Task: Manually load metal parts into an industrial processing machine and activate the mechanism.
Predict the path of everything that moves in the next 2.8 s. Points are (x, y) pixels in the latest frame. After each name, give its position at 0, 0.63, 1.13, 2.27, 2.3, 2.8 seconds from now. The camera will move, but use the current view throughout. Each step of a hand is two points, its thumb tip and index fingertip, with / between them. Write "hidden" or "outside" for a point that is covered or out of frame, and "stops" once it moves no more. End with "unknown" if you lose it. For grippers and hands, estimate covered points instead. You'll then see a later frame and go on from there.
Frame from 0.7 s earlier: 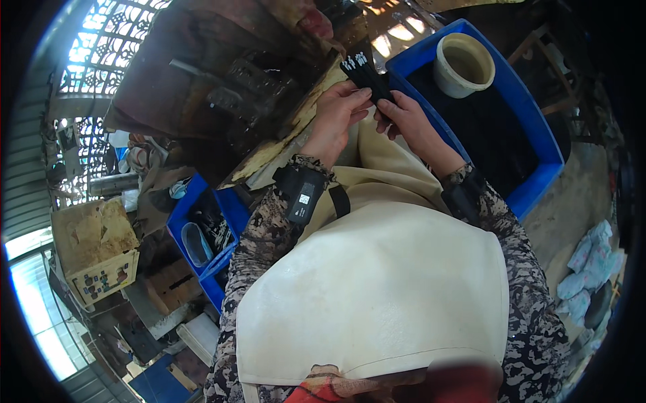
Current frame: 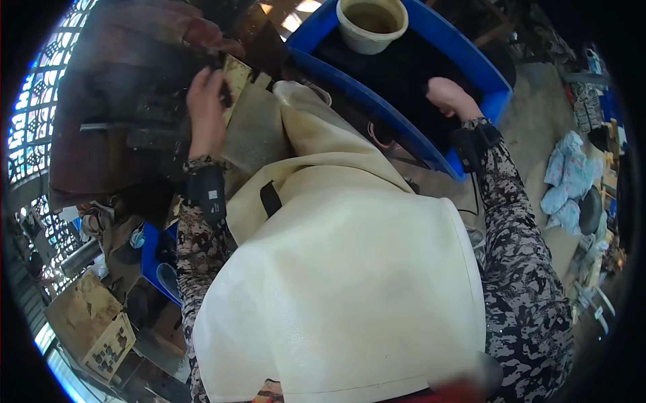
bundle of black metal rods with shiny tips: (428, 98) (444, 111) (442, 109) (356, 40) (357, 33) (382, 24)
left hand: (223, 73)/(221, 65) (296, 50)/(287, 50) (282, 52)/(264, 55) (338, 35)/(343, 32) (334, 31)/(341, 28) (183, 116)/(182, 104)
right hand: (431, 97)/(435, 104) (446, 106)/(448, 113) (441, 105)/(444, 110) (371, 54)/(372, 36) (375, 48)/(376, 31) (387, 22)/(387, 22)

